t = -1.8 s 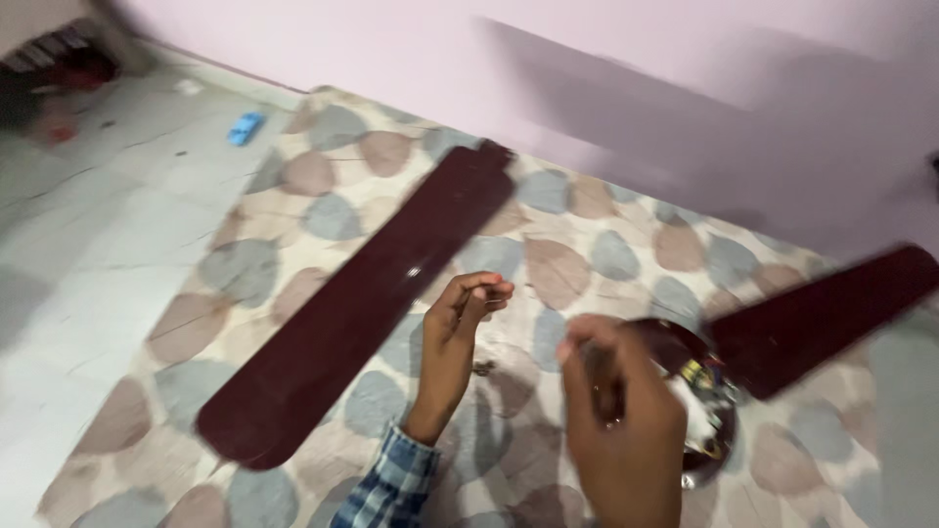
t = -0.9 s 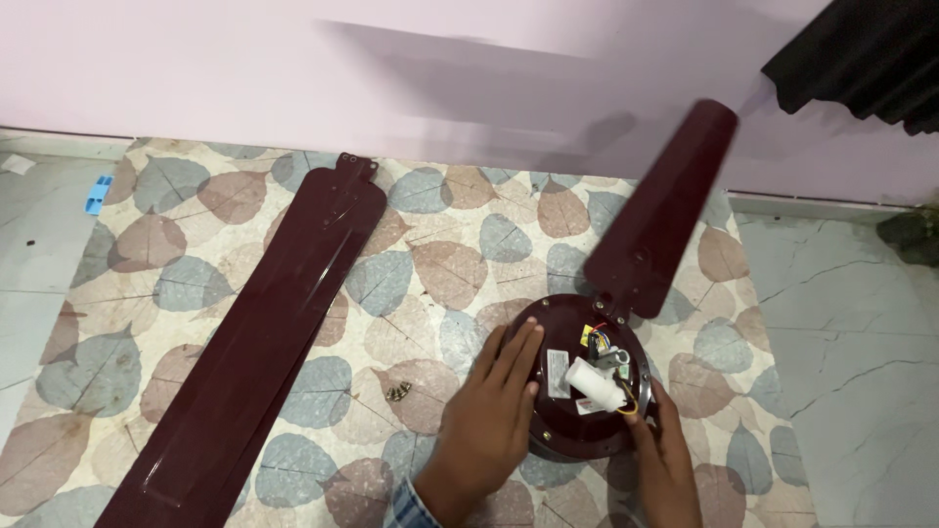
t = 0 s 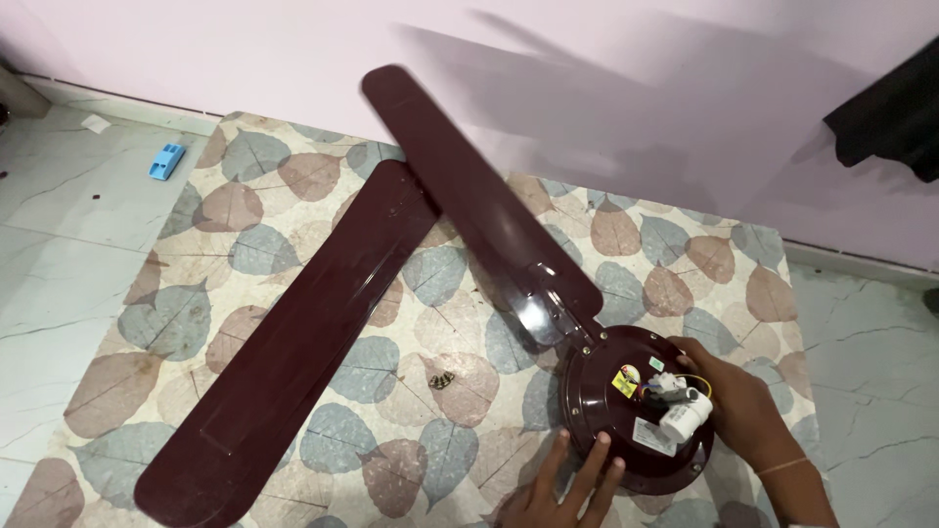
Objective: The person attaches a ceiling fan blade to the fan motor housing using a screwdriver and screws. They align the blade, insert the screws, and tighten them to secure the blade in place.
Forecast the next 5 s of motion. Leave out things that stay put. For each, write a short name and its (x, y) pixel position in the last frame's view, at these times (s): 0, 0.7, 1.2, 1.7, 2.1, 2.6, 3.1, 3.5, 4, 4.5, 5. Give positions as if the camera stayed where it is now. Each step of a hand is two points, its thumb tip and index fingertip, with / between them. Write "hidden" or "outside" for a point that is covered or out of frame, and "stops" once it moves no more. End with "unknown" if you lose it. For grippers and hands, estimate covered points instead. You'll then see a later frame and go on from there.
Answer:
round maroon fan motor housing: (640, 409) (647, 427) stops
maroon fan blade: (481, 208) (397, 294) (397, 294) (397, 294) (397, 294) (397, 294) (397, 294) (394, 295) (385, 292) stops
small screwdriver: hidden (840, 355) (724, 308) (676, 298) (673, 313) (606, 343) (619, 343) (632, 349) (626, 373) (614, 374) (611, 375)
small metal screw: (603, 334) (589, 372) stops
left hand: (603, 496)/(616, 453) (596, 519)/(598, 493) outside/(586, 521) outside/(569, 519) outside/(563, 511) (544, 525)/(536, 468) (542, 434)/(538, 414) (508, 372)/(516, 346) (504, 368)/(520, 346) (507, 367)/(519, 348) (513, 366)/(522, 343)
right hand: (682, 369)/(672, 343) (830, 359)/(821, 355) (720, 293)/(733, 260) (671, 276)/(664, 272) (656, 310)/(658, 298) (606, 350)/(601, 333) (614, 354)/(602, 337) (612, 357)/(624, 331) (621, 365)/(641, 361) (604, 370)/(624, 369) (598, 373)/(618, 367)

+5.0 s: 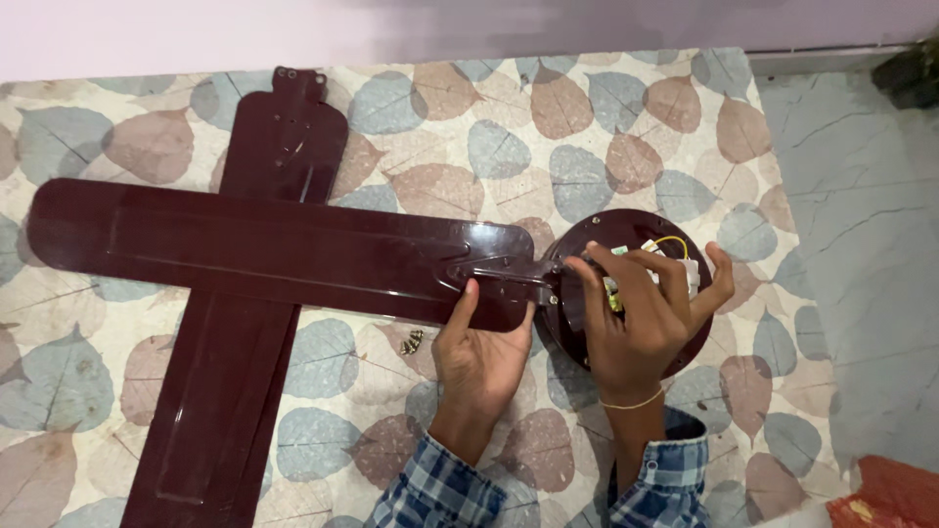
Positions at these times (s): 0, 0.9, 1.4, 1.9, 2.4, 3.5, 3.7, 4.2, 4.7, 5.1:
maroon fan blade: (285, 254) (270, 251) (262, 249) (250, 256) (246, 263) (250, 265) (255, 262) (246, 262) (250, 260) (258, 261)
small screwdriver: (582, 260) (575, 261) (568, 263) (561, 273) (560, 272) (565, 270) (547, 272) (562, 269) stops
left hand: (474, 280)/(477, 250) (486, 285)/(480, 253) (493, 290)/(484, 262) (493, 293)/(486, 263) (491, 292)/(486, 265) (501, 294)/(492, 269) (501, 291)/(493, 266) (499, 294)/(490, 266) (501, 291)/(496, 266) (505, 293)/(498, 267)
right hand: (568, 261)/(588, 249) (566, 256)/(586, 254) (562, 253)/(581, 259) (576, 273)/(578, 265) (586, 277)/(561, 269) (623, 245)/(633, 235) (592, 269)/(555, 259) (595, 273)/(556, 254) (597, 266)/(570, 251) (597, 254)/(600, 242)

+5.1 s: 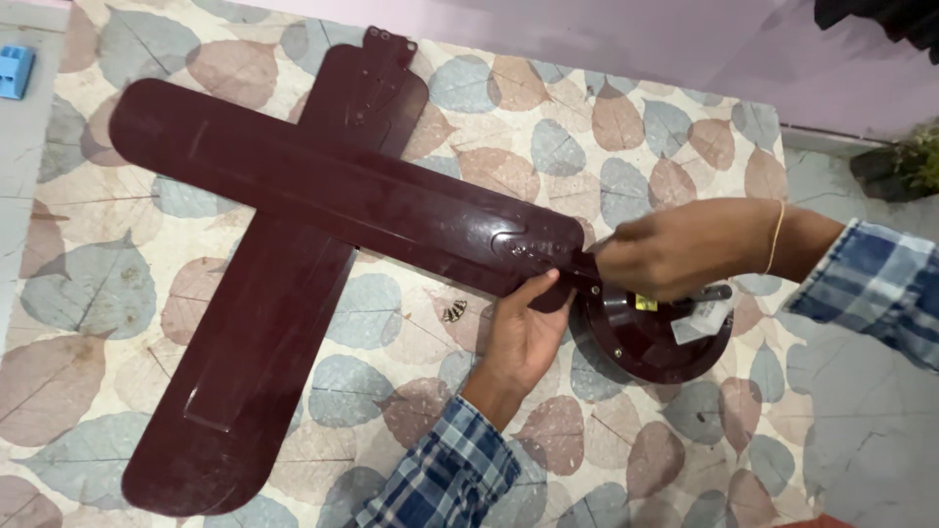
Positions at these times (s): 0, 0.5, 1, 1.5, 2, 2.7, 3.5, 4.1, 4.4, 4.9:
maroon fan blade: (349, 194) (347, 193) (346, 188) (348, 185) (367, 198) (391, 207) (389, 215) (392, 215) (399, 217) (400, 213)
small screwdriver: (606, 258) (605, 256) (604, 257) (610, 256) (605, 263) (620, 261) (642, 255) (640, 249) (635, 249) (631, 257)
right hand: (639, 253)/(644, 242) (634, 270)/(609, 249) (633, 271)/(601, 244) (638, 273)/(616, 244) (612, 264)/(608, 243) (613, 258)/(626, 242) (641, 253)/(644, 233) (630, 246)/(649, 238) (628, 246)/(641, 234) (624, 248)/(643, 252)

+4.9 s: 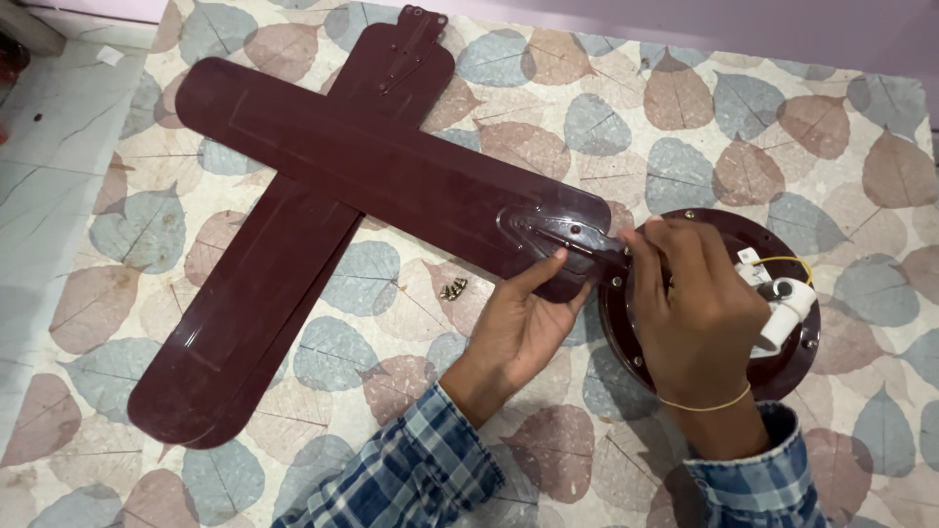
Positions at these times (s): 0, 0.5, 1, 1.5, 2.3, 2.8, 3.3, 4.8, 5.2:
maroon fan blade: (393, 177) (394, 175) (389, 166) (391, 175) (386, 157) stops
small screwdriver: (640, 239) (650, 236) (652, 233) (657, 237) (659, 232) (656, 229) (661, 232) (646, 226) (661, 229)
left hand: (562, 251)/(570, 230) (561, 251)/(566, 228) (565, 251)/(564, 228) (563, 262)/(573, 246) (554, 265)/(546, 267) (560, 271)/(564, 265) (560, 271)/(537, 273) (563, 272)/(557, 269) (563, 272)/(542, 278)
right hand: (631, 228)/(655, 234) (647, 229)/(669, 232) (660, 236)/(671, 236) (664, 232)/(677, 219) (662, 240)/(679, 218) (655, 241)/(666, 214) (690, 239)/(684, 209) (653, 239)/(649, 212) (677, 234)/(676, 212)

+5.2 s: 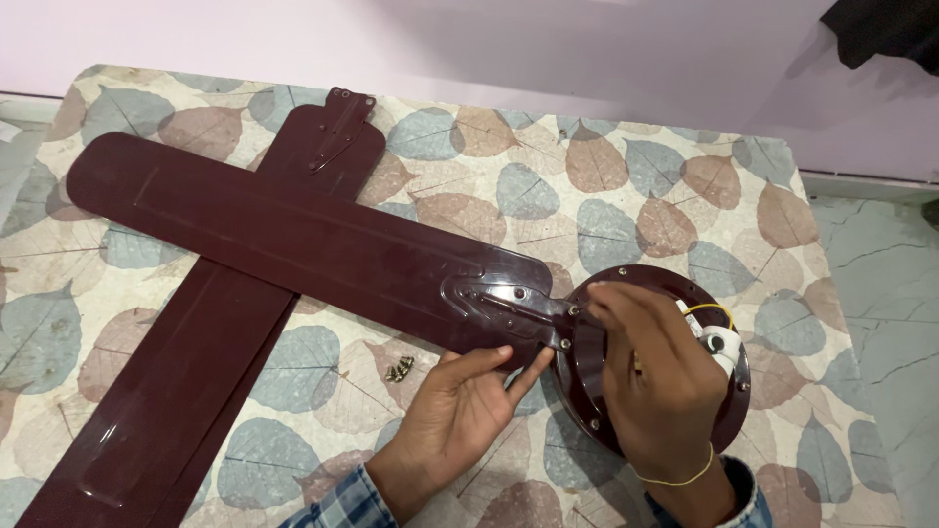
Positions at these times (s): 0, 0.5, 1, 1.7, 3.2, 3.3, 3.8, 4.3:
small screwdriver: (591, 301) (587, 299) (589, 294) (590, 294) (522, 326) (503, 334) (489, 398) (489, 398)
left hand: (505, 349)/(485, 359) (506, 350)/(496, 351) (509, 353)/(491, 359) (507, 349)/(467, 367) (515, 352)/(504, 345) (513, 353)/(502, 348) (490, 349)/(486, 350) (490, 340)/(491, 341)
right hand: (606, 304)/(602, 284) (597, 305)/(593, 286) (609, 304)/(596, 284) (610, 298)/(603, 272) (596, 325)/(572, 303) (600, 330)/(572, 296) (573, 328)/(562, 304) (578, 325)/(561, 304)

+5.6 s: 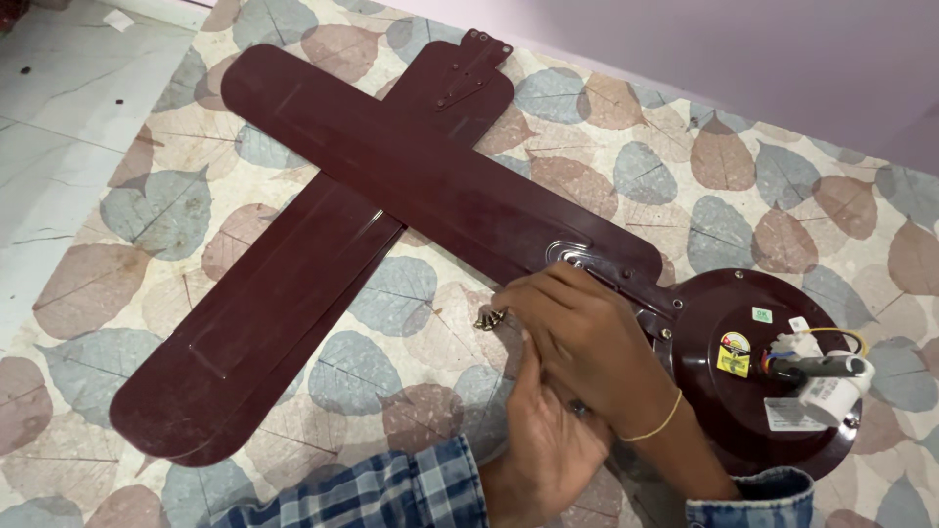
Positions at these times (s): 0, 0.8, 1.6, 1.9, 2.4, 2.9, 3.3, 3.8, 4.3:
small screwdriver: hidden hidden (585, 402) (746, 310) (714, 319) (703, 321) (699, 320) (691, 319) (691, 323)
left hand: (524, 340)/(597, 324) (520, 332)/(607, 322) (542, 333)/(613, 316) (562, 332)/(599, 311) (574, 334)/(615, 320) stops
right hand: (519, 315)/(503, 299) (518, 321)/(491, 300) (587, 430)/(585, 410) (741, 334)/(747, 279) (719, 339)/(730, 309) (706, 346)/(717, 315) (716, 338)/(711, 307) (699, 324)/(712, 307) (702, 319)/(698, 313)

